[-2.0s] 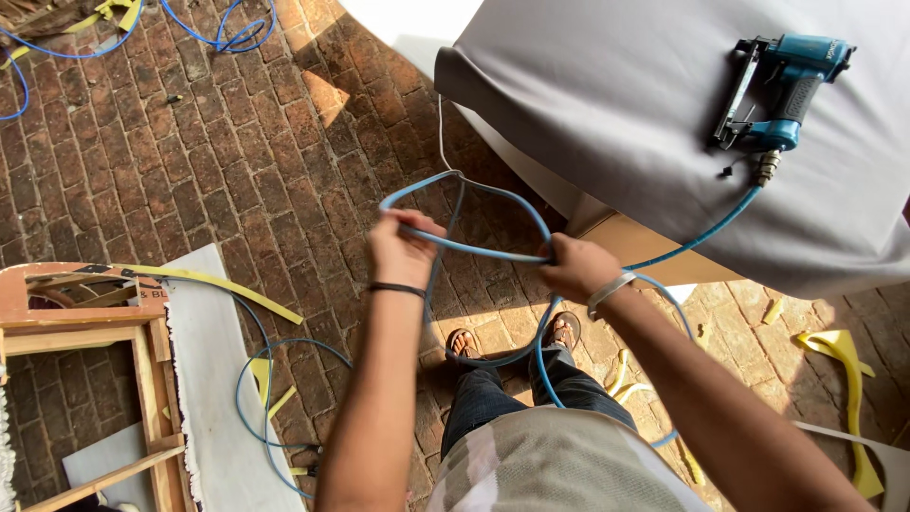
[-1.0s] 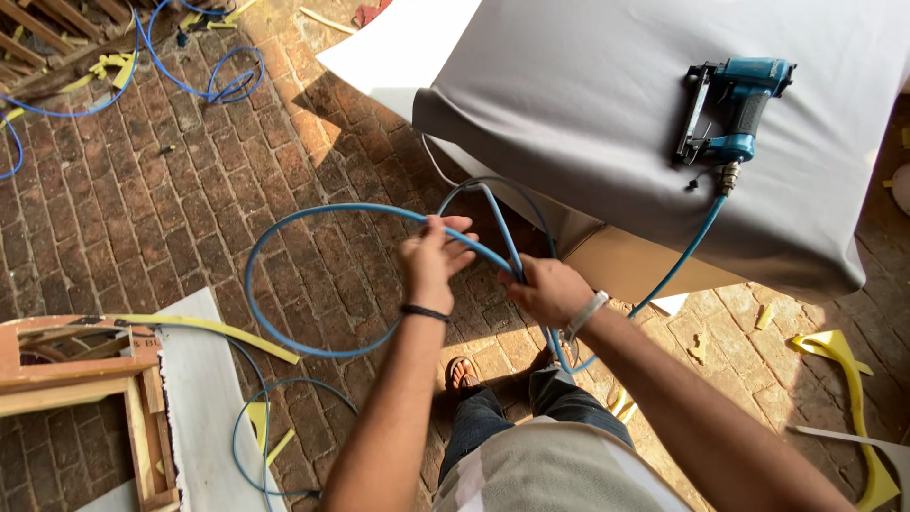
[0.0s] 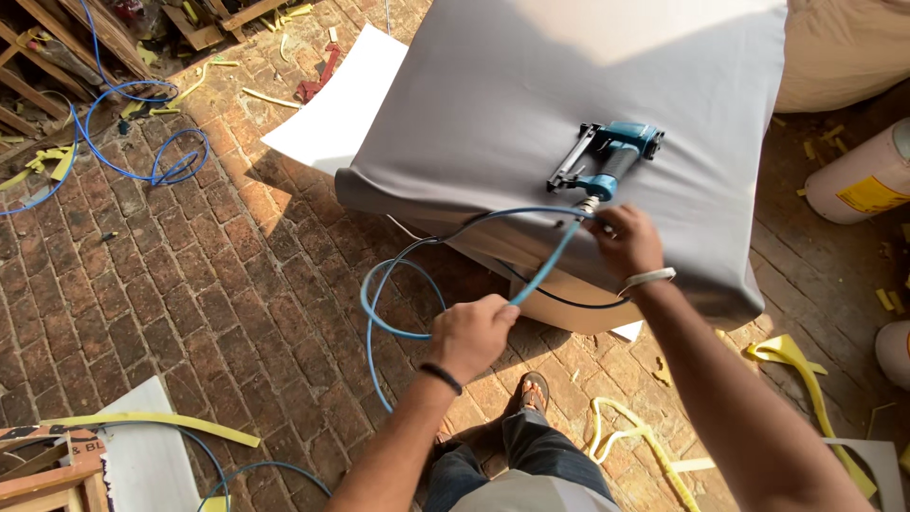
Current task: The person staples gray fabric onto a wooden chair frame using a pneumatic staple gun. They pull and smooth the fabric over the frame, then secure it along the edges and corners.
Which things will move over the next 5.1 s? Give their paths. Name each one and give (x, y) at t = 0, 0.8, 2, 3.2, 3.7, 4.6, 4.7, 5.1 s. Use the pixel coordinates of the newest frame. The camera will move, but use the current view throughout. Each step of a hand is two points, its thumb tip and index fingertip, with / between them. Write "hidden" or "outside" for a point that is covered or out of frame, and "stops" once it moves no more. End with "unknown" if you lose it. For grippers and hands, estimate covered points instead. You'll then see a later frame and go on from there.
blue pneumatic staple gun: (609, 156) (544, 229) (604, 364) outside outside outside stops
blue air hose: (419, 336) (431, 342) (463, 443) outside outside outside stops
left hand: (507, 303)/(500, 316) (381, 387)/(380, 401) (483, 435)/(470, 392) (854, 232)/(840, 218) (766, 106)/(740, 73) (754, 99)/(745, 85) (747, 96)/(743, 90) (750, 93)/(736, 89)
right hand: (580, 223)/(587, 217) (567, 183)/(569, 175) (618, 343)/(616, 351) outside (858, 79)/(861, 82) (771, 63)/(756, 42) (774, 70)/(762, 59) (756, 78)/(737, 67)

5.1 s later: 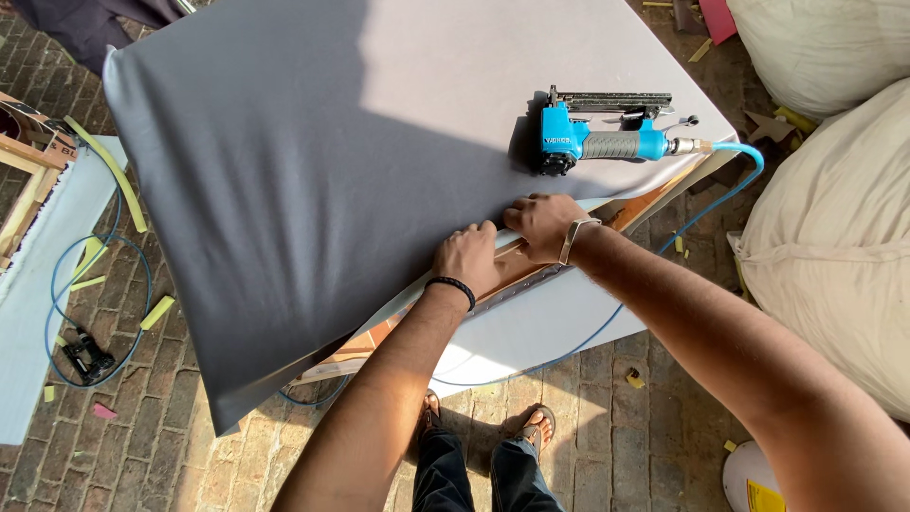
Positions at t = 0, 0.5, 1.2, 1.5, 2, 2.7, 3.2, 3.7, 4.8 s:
blue pneumatic staple gun: (599, 134) (599, 134) (602, 133) (604, 196) (549, 297) (436, 332) (392, 358) (395, 372) (709, 210)
blue air hose: (671, 242) (671, 242) (671, 242) (745, 219) (513, 428) (503, 396) (481, 404) (495, 397) (773, 259)
gray upholstery fabric: (384, 156) (398, 156) (398, 152) (392, 155) (399, 146) (374, 149) (370, 167) (374, 166) (441, 105)
left hand: (492, 259)/(485, 243) (510, 239)/(501, 212) (512, 257)/(525, 211) (505, 258)/(521, 211) (490, 261)/(511, 211) (375, 309)/(384, 257) (319, 327)/(347, 277) (333, 305)/(346, 269) (623, 190)/(647, 143)
right hand: (523, 252)/(516, 225) (529, 255)/(523, 244) (602, 161)/(606, 109) (591, 231)/(609, 176) (525, 306)/(530, 295) (428, 342)/(435, 343) (386, 367)/(395, 368) (391, 385)/(400, 383) (671, 225)/(675, 222)

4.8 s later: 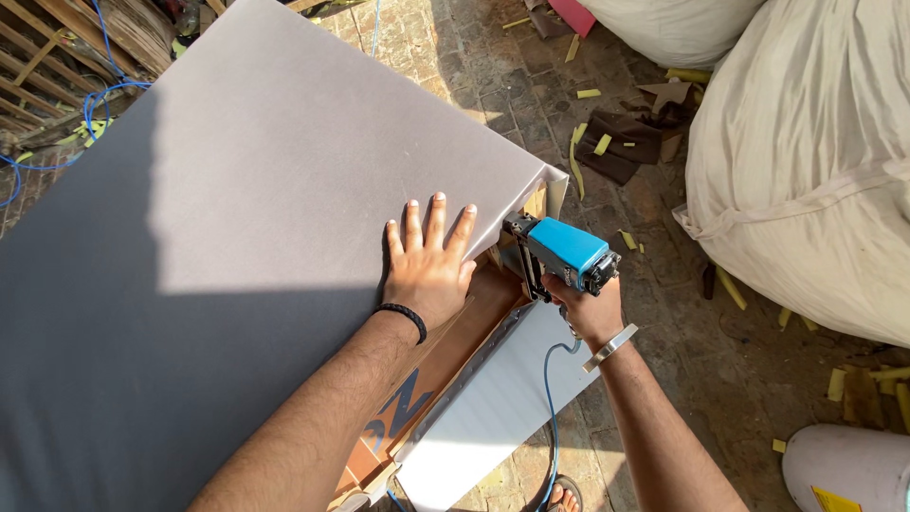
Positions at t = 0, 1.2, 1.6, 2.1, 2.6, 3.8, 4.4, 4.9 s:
blue pneumatic staple gun: (560, 259) (482, 352) (499, 393) (478, 364) (465, 383) (410, 439) outside outside
blue air hose: (550, 405) outside outside (489, 508) outside outside outside outside
gray upholstery fabric: (227, 256) (227, 295) (215, 299) (221, 304) (224, 305) (192, 310) stops
left hand: (470, 264)/(470, 205) (388, 347)/(389, 287) (389, 346)/(383, 290) (394, 350)/(376, 284) (355, 354)/(366, 294) (310, 405)/(320, 374) outside outside
right hand: (545, 277)/(549, 271) (468, 368)/(476, 358) (486, 395)/(482, 371) (470, 379)/(469, 351) (450, 400)/(458, 381) (424, 433)/(412, 410) outside outside

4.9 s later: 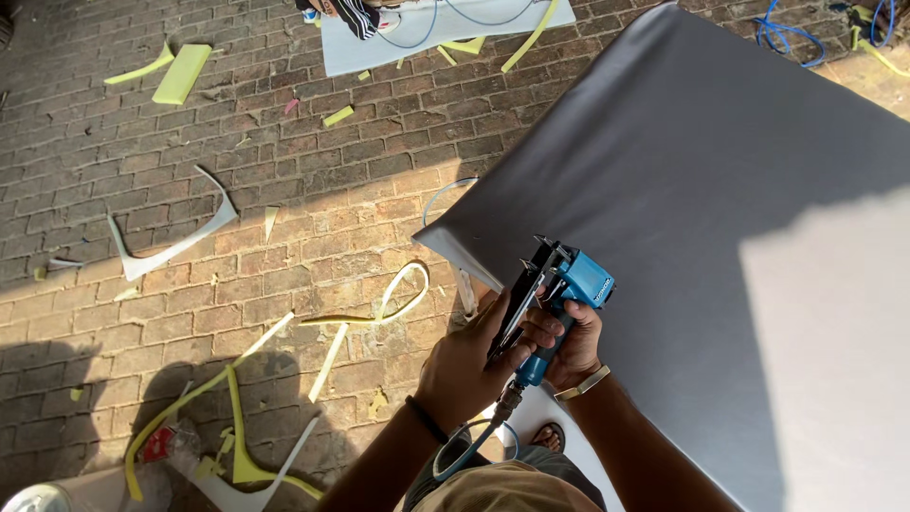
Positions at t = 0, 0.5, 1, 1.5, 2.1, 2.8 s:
blue pneumatic staple gun: (555, 299) (595, 299) (568, 235) (587, 259) (581, 227) (545, 208)
blue air hose: (455, 455) (525, 436) (564, 403) (558, 364) (413, 130) (413, 130)
gray upholstery fabric: (711, 249) (711, 249) (711, 249) (692, 244) (689, 215) (644, 199)
left hand: (521, 343)/(507, 285) (556, 323)/(564, 334) (485, 235)/(481, 229) (449, 221)/(450, 231) (435, 211)/(423, 214) (413, 203)/(426, 204)
right hand: (567, 300)/(538, 291) (611, 299)/(577, 294) (556, 265)/(572, 252) (577, 306)/(589, 261) (573, 265)/(594, 234) (435, 178)/(457, 168)

